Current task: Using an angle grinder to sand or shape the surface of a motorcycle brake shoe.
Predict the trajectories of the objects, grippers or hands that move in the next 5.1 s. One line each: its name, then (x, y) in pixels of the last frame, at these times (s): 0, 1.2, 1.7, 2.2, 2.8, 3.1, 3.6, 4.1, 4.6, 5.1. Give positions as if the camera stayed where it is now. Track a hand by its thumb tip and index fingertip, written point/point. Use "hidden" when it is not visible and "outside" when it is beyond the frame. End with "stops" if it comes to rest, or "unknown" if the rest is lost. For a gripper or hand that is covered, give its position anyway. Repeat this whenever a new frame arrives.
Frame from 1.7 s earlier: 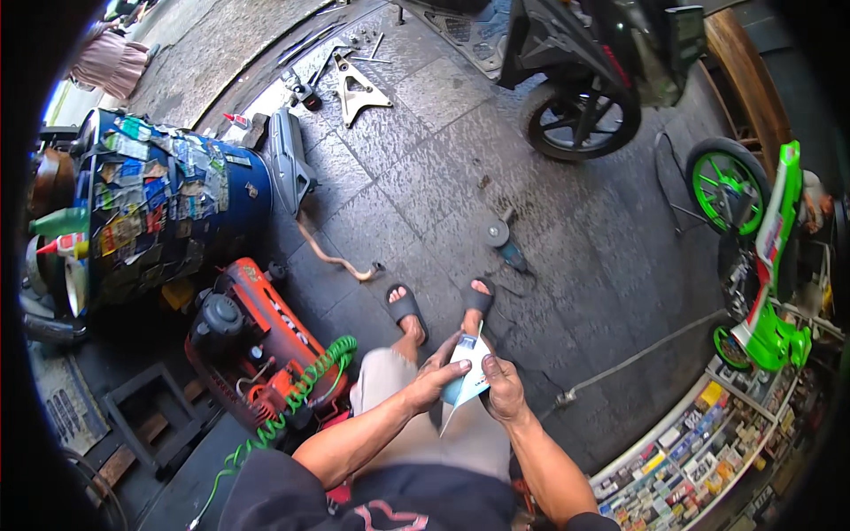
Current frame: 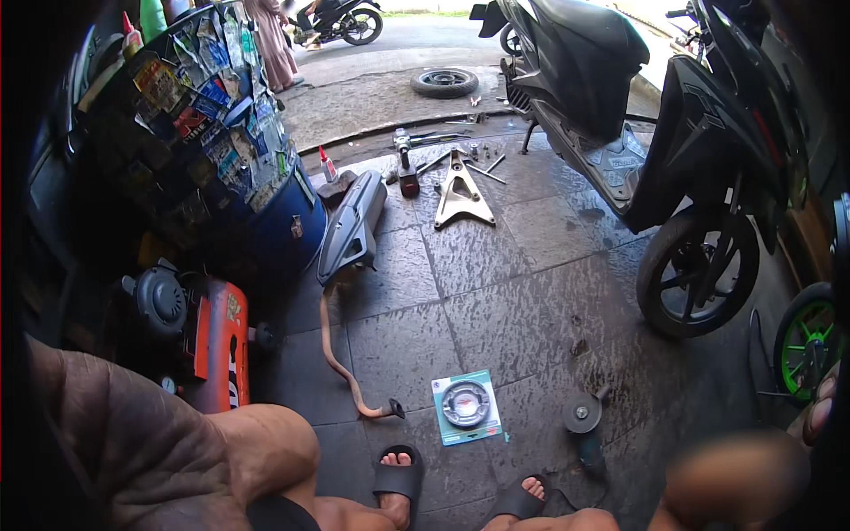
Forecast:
brake shoe pair with pale green lining: (466, 405) (466, 405) (466, 405) (466, 405) (476, 398) hidden hidden hidden (449, 312) (519, 391)
teal cardboard backing card: (466, 409) (466, 409) (466, 409) (466, 409) (486, 410) (505, 402) (513, 411) (538, 379) (485, 395) (445, 385)
clear plastic blister cover: (466, 404) (466, 404) (466, 404) (466, 404) (475, 397) (501, 389) (510, 396) (517, 369) (449, 310) (496, 351)

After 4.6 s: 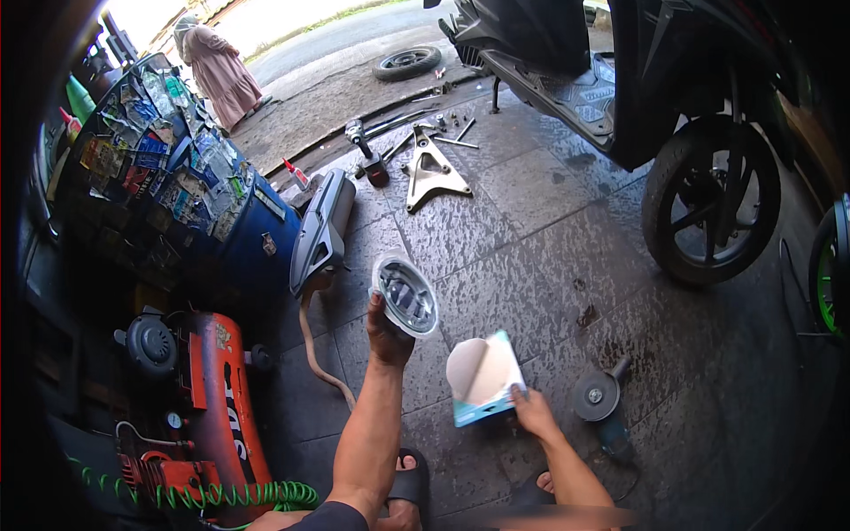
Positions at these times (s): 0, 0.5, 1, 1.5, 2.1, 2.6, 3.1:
brake shoe pair with pale green lining: (406, 297) (514, 373) (486, 366) (486, 366) (486, 366) (486, 366) (493, 368)
teal cardboard backing card: (485, 380) (432, 377) stops
clear plastic blister cover: (405, 296) (476, 332) (428, 361) stops
blue and grey angle grinder: (604, 413) (604, 413) (604, 413) (599, 419) (614, 393) (611, 376) (606, 406)
left hand: (372, 294)/(399, 271) (494, 364)/(457, 307) (408, 342)/(394, 325) (588, 465)/(567, 441) (604, 453)/(577, 429) (580, 444)/(570, 411) (485, 355)/(483, 337)
right hand: (510, 391)/(518, 392) (549, 354)/(514, 350) (552, 412)/(563, 389) (589, 418)/(592, 426) (623, 393)/(606, 389) (633, 360)/(611, 361) (622, 403)/(598, 402)

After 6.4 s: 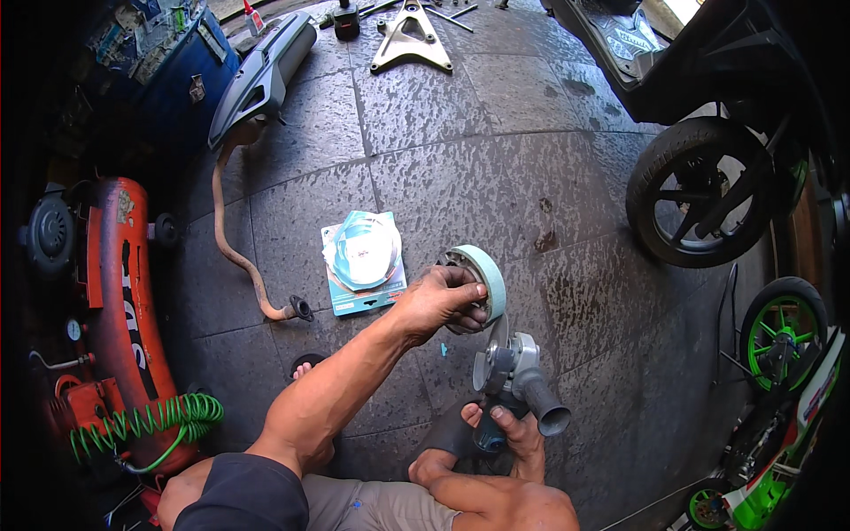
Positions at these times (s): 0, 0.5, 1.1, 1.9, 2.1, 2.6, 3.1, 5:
left hand: (486, 286)/(480, 293) (484, 286)/(482, 293) (474, 276)/(475, 282) (489, 287)/(483, 296) (492, 289)/(486, 297) (494, 293)/(489, 299) (499, 299)/(492, 306) (484, 302)/(474, 306)

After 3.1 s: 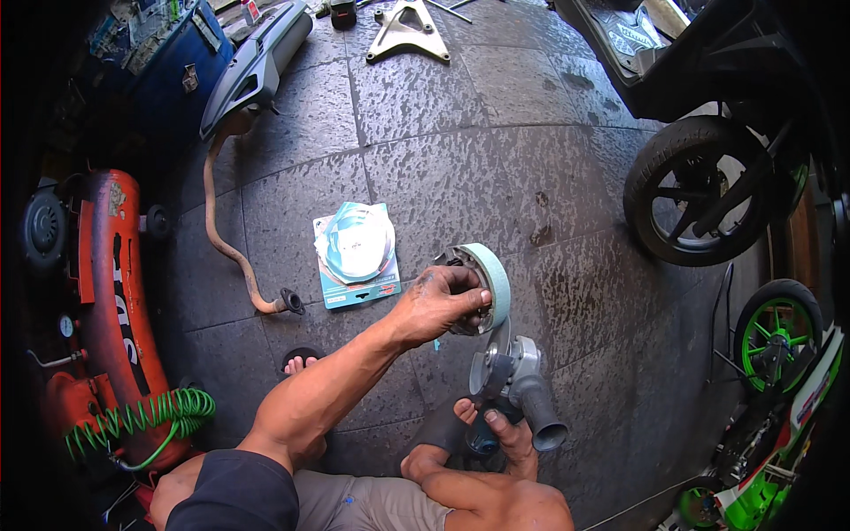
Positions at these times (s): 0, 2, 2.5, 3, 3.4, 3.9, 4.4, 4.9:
brake shoe pair with pale green lining: (479, 287) (463, 283) (457, 280) stops
left hand: (492, 293)/(485, 301) (476, 296)/(467, 301) (468, 293)/(462, 299) (475, 296)/(466, 299) (474, 296)/(465, 299) (470, 297)/(466, 298) stops

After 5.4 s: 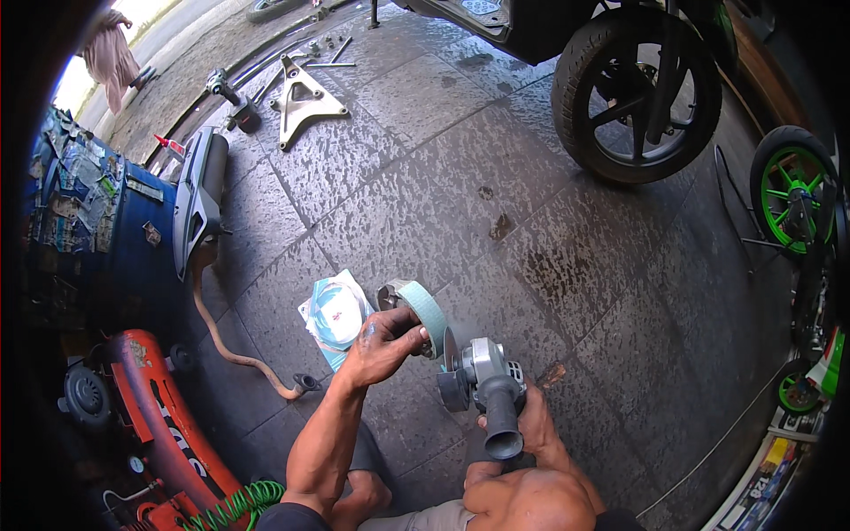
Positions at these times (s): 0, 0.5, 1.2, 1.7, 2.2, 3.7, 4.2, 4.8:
left hand: (428, 330)/(430, 329) (426, 332)/(429, 330) (424, 336)/(428, 335) (427, 338)/(430, 337) (426, 341)/(428, 340) stops

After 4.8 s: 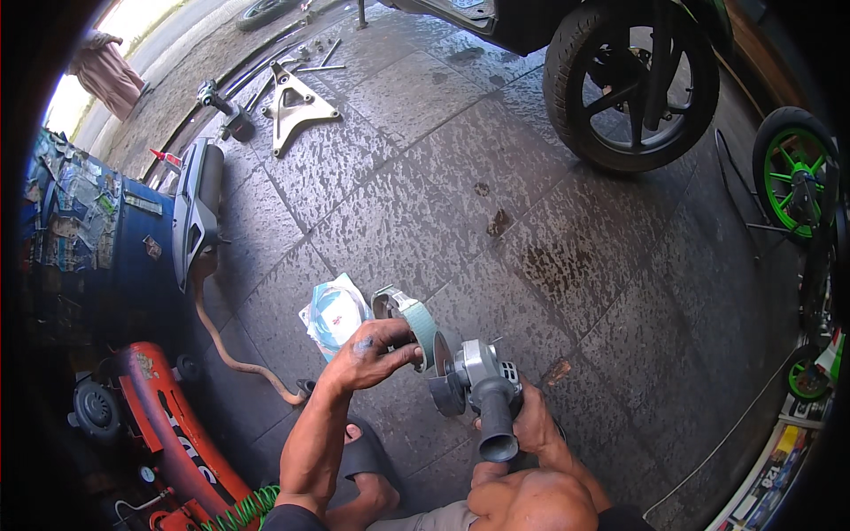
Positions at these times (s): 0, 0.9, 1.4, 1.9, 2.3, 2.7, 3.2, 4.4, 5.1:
left hand: (422, 350)/(419, 343) (414, 357)/(415, 342) (414, 357)/(415, 343) (416, 358)/(416, 345) (415, 359)/(415, 346) (412, 360)/(413, 346) (413, 363)/(413, 348) (410, 363)/(416, 348) (406, 363)/(408, 350)

